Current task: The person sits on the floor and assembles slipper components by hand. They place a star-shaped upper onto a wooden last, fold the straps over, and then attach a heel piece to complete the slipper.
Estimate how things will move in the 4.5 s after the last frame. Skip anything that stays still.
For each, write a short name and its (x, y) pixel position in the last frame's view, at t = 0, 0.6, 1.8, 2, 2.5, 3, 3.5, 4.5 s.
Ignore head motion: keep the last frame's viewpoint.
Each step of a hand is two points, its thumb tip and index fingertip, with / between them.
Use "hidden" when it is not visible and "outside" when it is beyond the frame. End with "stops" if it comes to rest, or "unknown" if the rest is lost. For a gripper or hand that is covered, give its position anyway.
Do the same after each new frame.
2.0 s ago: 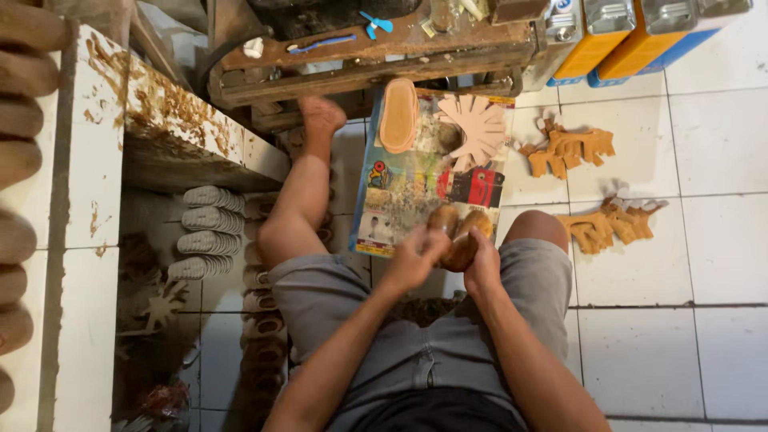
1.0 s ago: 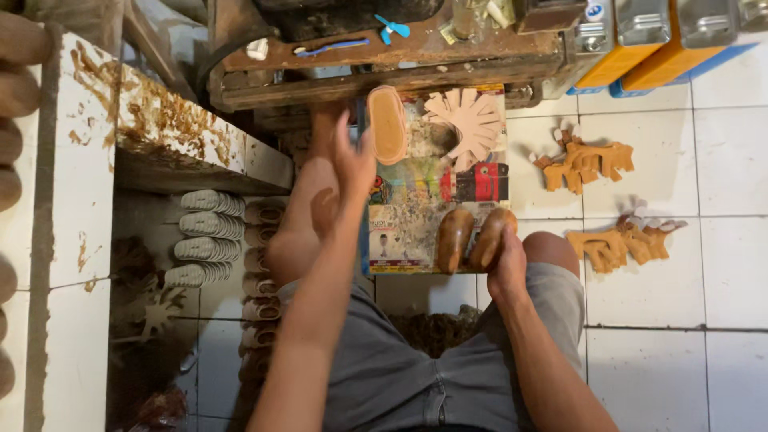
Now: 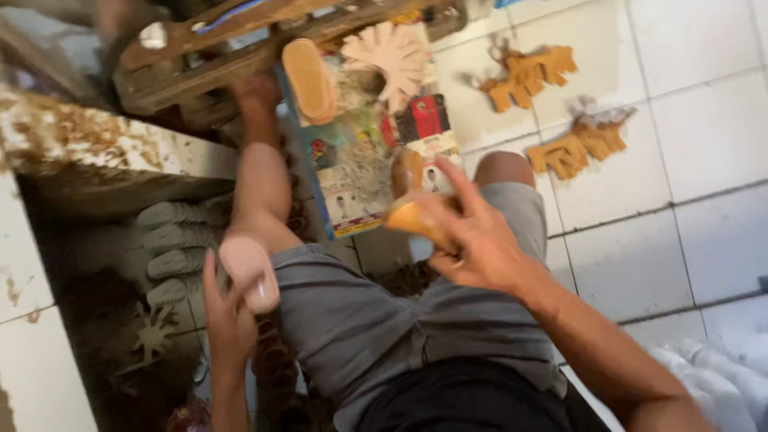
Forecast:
wooden shoe last: (422, 220) (425, 298) hidden hidden (414, 253) (364, 228) (409, 240) (462, 328)
tan oval insole: (250, 272) (257, 281) (255, 282) (255, 282) (259, 273) (326, 223) (365, 215) (446, 272)
left hand: (243, 286)/(259, 271) (258, 316)/(243, 271) (487, 285)/(468, 270) (472, 287)/(456, 272) (254, 269)/(243, 269) (398, 264)/(343, 222) (445, 300)/(356, 212) (469, 393)/(432, 269)
right hand: (448, 248)/(422, 199) (416, 322)/(382, 334) (441, 299)/(432, 270) (418, 294)/(407, 266) (428, 250)/(408, 234) (397, 275)/(390, 233) (436, 274)/(458, 236) (496, 259)/(443, 254)

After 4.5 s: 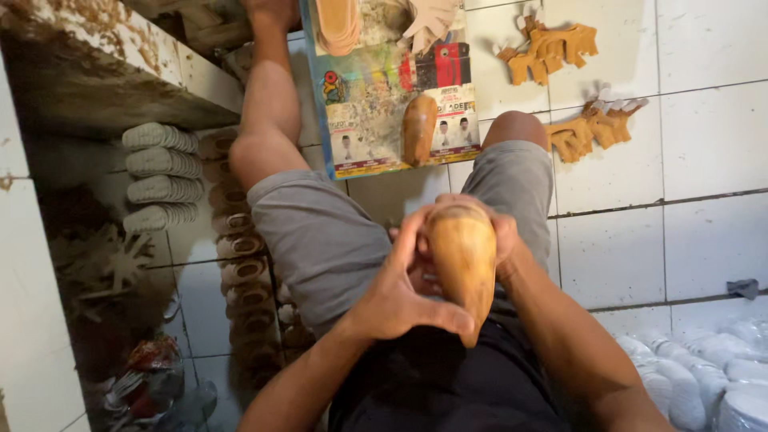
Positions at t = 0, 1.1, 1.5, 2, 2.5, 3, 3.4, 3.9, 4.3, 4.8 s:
wooden shoe last: (462, 266) (440, 197) (409, 168) (400, 171) (396, 187) (398, 184) (398, 184) (428, 140) (435, 55) (453, 104)
tan oval insole: (456, 206) (408, 146) hidden hidden hidden (368, 158) hidden hidden hidden hidden
star-shaped slipper upper: (430, 17) (430, 17) (430, 17) (430, 17) outside (418, 46) (428, 38) (420, 29) outside (520, 112)
stack of star-shaped uppers: (430, 19) (430, 19) (430, 19) (430, 19) outside (414, 48) (419, 33) stops
left hand: (467, 322)/(441, 203) (460, 253)/(391, 149) (424, 184)/(367, 132) (411, 190)/(366, 142) (396, 195)/(375, 161) (402, 196)/(380, 158) (403, 197)/(378, 162) (442, 162)/(414, 112) (443, 59)/(418, 26) (469, 155)/(414, 58)
right hand: (505, 204)/(449, 199) (445, 238)/(487, 200) (421, 231)/(451, 177) (430, 231)/(445, 178) (390, 40)/outside (421, 82)/(403, 6) (445, 102)/(453, 76) (430, 49)/(428, 37) outside (467, 170)/(490, 132)

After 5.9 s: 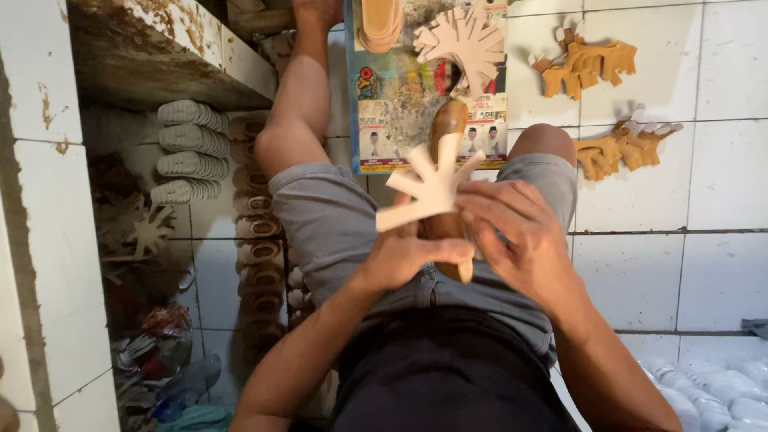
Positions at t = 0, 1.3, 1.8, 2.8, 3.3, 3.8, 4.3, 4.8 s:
wooden shoe last: (446, 230) (441, 335) (439, 343) (436, 355) (442, 360) stops
star-shaped slipper upper: (432, 188) (433, 304) (431, 314) (430, 321) (436, 313) stops
left hand: (464, 248)/(433, 168) (445, 380)/(435, 270) (446, 392)/(429, 281) (417, 405)/(425, 291) (429, 333)/(425, 302) stops
right hand: (476, 217)/(474, 197) (448, 315)/(450, 287) (443, 328)/(444, 295) (440, 342)/(444, 312) (451, 337)/(446, 307) stops

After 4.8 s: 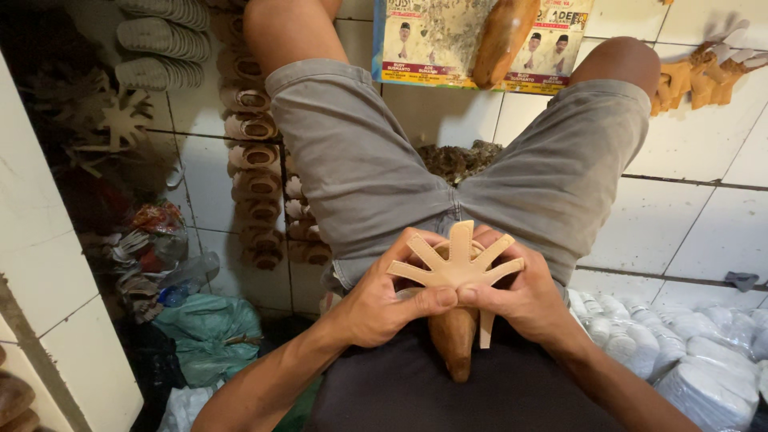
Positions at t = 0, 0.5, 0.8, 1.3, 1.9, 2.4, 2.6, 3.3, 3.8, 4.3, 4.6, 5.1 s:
wooden shoe last: (454, 318) (451, 318) (453, 317) (452, 317) (447, 316) (417, 326) (414, 324) (408, 324) (404, 333) (395, 343) (397, 346) (457, 320)
tan oval insole: hidden hidden hidden hidden hidden (402, 255) (397, 251) (413, 258) (406, 267) (390, 282) (396, 303) (459, 285)
star-shaped slipper upper: (458, 272) (456, 274) (457, 274) (455, 273) (443, 280) (409, 294) (407, 293) (398, 293) (395, 302) (389, 322) (395, 341) (461, 275)
left hand: (448, 299)/(449, 251) (446, 299)/(446, 253) (444, 299)/(446, 251) (446, 300)/(444, 253) (432, 308)/(426, 260) (394, 311)/(388, 251) (389, 310)/(379, 251) (380, 305)/(376, 250) (374, 314)/(368, 257) (362, 336)/(352, 271) (375, 351)/(370, 282) (458, 316)/(461, 254)
right hand: (463, 291)/(465, 257) (465, 296)/(462, 258) (465, 296)/(462, 256) (464, 295)/(465, 257) (464, 310)/(450, 240) (456, 291)/(451, 296) (469, 309)/(463, 308) (459, 292)/(445, 299) (456, 299)/(438, 306) (445, 315)/(430, 290) (448, 332)/(379, 224) (468, 302)/(458, 248)

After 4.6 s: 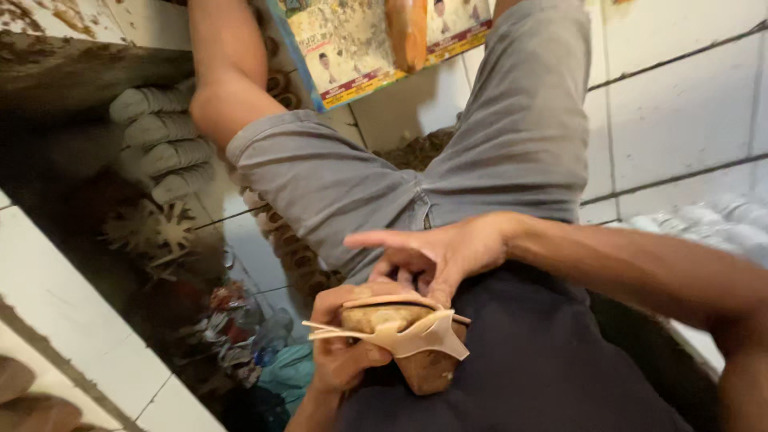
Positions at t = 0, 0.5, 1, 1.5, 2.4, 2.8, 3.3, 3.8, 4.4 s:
wooden shoe last: (410, 342) (446, 300) (486, 293) (472, 287) (474, 278) (485, 286) (513, 356) (433, 282) (429, 298)
tan oval insole: (396, 302) (441, 266) (494, 222) (473, 240) (441, 269) (496, 229) (512, 353) (422, 231) hidden
star-shaped slipper upper: (402, 338) (434, 256) (498, 258) (485, 242) (487, 237) (499, 264) (463, 264) (426, 264) (424, 273)
left hand: (389, 353)/(368, 293) (430, 297)/(423, 237) (466, 282)/(452, 269) (430, 245)/(445, 240) (431, 241)/(443, 240) (446, 255)/(456, 255) (474, 361)/(500, 321) (423, 309)/(383, 225) (421, 279)/(404, 242)
right hand: (437, 314)/(353, 239) (451, 278)/(435, 230) (526, 262)/(494, 225) (495, 246)/(471, 211) (504, 234)/(471, 202) (526, 268)/(499, 228) (558, 382)/(526, 369) (452, 291)/(425, 190) (412, 232)/(418, 225)

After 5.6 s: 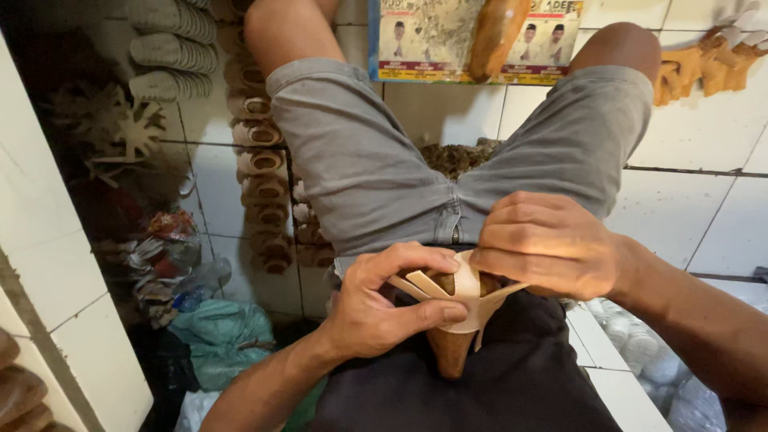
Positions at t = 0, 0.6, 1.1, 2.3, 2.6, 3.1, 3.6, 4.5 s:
wooden shoe last: (454, 320) (465, 349) (449, 313) (438, 339) (441, 314) (445, 319) (466, 354) (477, 333)
tan oval insole: hidden hidden (451, 271) (449, 314) (450, 261) (450, 273) (462, 278) (482, 288)
star-shaped slipper upper: (466, 305) (470, 352) (457, 302) (436, 343) (445, 296) (448, 310) (471, 360) (490, 318)
left hand: (454, 316)/(451, 269) (454, 375)/(453, 326) (439, 317)/(436, 250) (424, 352)/(427, 297) (428, 302)/(429, 261) (435, 316)/(436, 265) (450, 377)/(462, 321) (454, 287)/(464, 292)
right hand: (490, 282)/(476, 250) (491, 356)/(479, 323) (527, 284)/(469, 253) (465, 304)/(368, 243) (492, 283)/(475, 253) (472, 265)/(468, 274) (494, 325)/(409, 245) (527, 323)/(527, 200)

